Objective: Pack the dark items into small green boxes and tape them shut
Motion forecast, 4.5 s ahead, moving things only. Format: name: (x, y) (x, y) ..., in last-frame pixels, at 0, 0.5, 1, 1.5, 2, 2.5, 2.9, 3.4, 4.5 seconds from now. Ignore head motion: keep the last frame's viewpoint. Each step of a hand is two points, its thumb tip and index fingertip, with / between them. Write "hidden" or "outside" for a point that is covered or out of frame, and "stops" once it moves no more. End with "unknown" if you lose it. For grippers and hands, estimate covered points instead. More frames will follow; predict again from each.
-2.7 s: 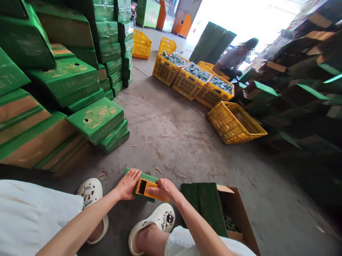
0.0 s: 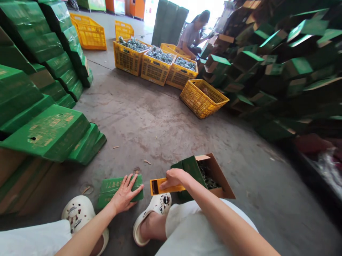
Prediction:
orange tape dispenser: (164, 186) (153, 184) (150, 167) (135, 193) (136, 197) (155, 196) (152, 195) (149, 191) (136, 187)
small green cardboard box: (120, 191) (121, 191) (125, 184) (120, 195) (120, 195) (120, 195) (120, 195) (123, 190) (112, 186)
left hand: (132, 200)/(144, 186) (133, 201)/(144, 183) (126, 196)/(119, 178) (121, 181)/(124, 185) (121, 187)/(121, 191) (110, 178)/(107, 179) (109, 171)/(108, 173) (116, 176)/(111, 173) (112, 192)/(108, 168)
right hand: (162, 189)/(169, 183) (148, 182)/(148, 180) (151, 170)/(155, 168) (134, 196)/(147, 195) (135, 201)/(146, 200) (149, 198)/(161, 199) (149, 198)/(159, 199) (145, 193)/(155, 195) (137, 189)/(145, 192)

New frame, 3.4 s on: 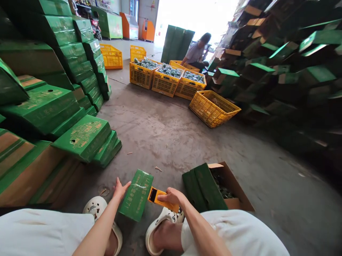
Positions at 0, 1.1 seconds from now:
orange tape dispenser: (161, 198) (149, 192)
small green cardboard box: (136, 195) (127, 189)
left hand: (129, 181)/(124, 178) (125, 196)/(122, 173)
right hand: (158, 200)/(167, 202) (150, 194)/(158, 198)

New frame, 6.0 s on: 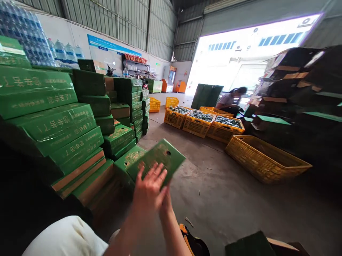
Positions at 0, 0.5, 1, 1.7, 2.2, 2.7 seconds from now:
small green cardboard box: (157, 166) (129, 154) stops
small green cardboard box: (247, 247) (247, 247) outside (198, 226) (164, 251) (164, 251)
left hand: (160, 185)/(166, 169) (132, 162)/(136, 151) (156, 204)/(161, 191) (171, 211)/(168, 223) (151, 250)/(142, 245) (151, 242)/(147, 244)

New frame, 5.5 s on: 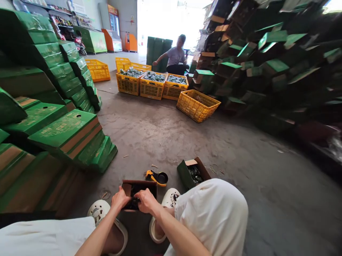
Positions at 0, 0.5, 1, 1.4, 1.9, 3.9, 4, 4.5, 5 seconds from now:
left hand: (129, 197)/(123, 189) (132, 188)/(128, 189) (137, 206)/(140, 198) (136, 206)/(139, 198) (137, 199)/(142, 194) (128, 191)/(123, 189) stops
right hand: (140, 204)/(135, 199) (147, 191)/(144, 189) (148, 192)/(146, 189) (147, 190)/(145, 187) (145, 199)/(143, 192) (136, 205)/(143, 195) (136, 203)/(143, 195) (140, 192)/(145, 188) (141, 190)/(141, 183)

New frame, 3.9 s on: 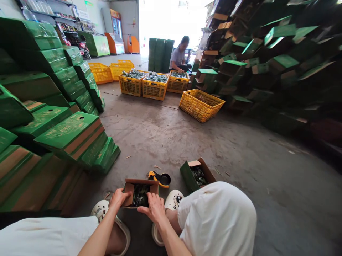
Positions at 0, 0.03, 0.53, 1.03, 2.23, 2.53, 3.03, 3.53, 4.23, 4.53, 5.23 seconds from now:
right hand: (138, 207)/(145, 198) (138, 205)/(145, 198) (142, 194)/(147, 190) (143, 192)/(143, 185) (143, 208)/(144, 185) (143, 204)/(141, 183) (142, 203)/(140, 180) (143, 188)/(156, 176) (144, 187)/(152, 176) (155, 172)/(157, 172) (157, 178)/(160, 177)

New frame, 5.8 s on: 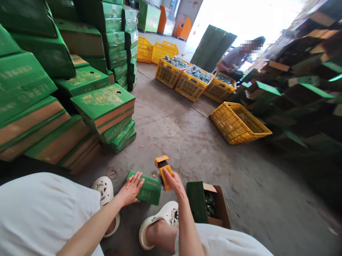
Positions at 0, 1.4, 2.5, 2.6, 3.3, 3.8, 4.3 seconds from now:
orange tape dispenser: (165, 172) (148, 189) (149, 189) (148, 188) (147, 187) (154, 189) (153, 188)
small green cardboard box: (144, 188) (146, 198) (143, 198) stops
left hand: (139, 201)/(144, 180) (128, 197)/(137, 176) (140, 169)/(139, 177) (141, 175)/(139, 177) (142, 176)/(138, 179) (124, 165)/(122, 167) (118, 165)/(118, 167)
right hand: (163, 171)/(163, 177) (146, 190)/(155, 191) (148, 189)/(155, 191) (148, 189)/(155, 191) (148, 187)/(155, 190) (151, 189)/(161, 192) (151, 189)/(162, 191)

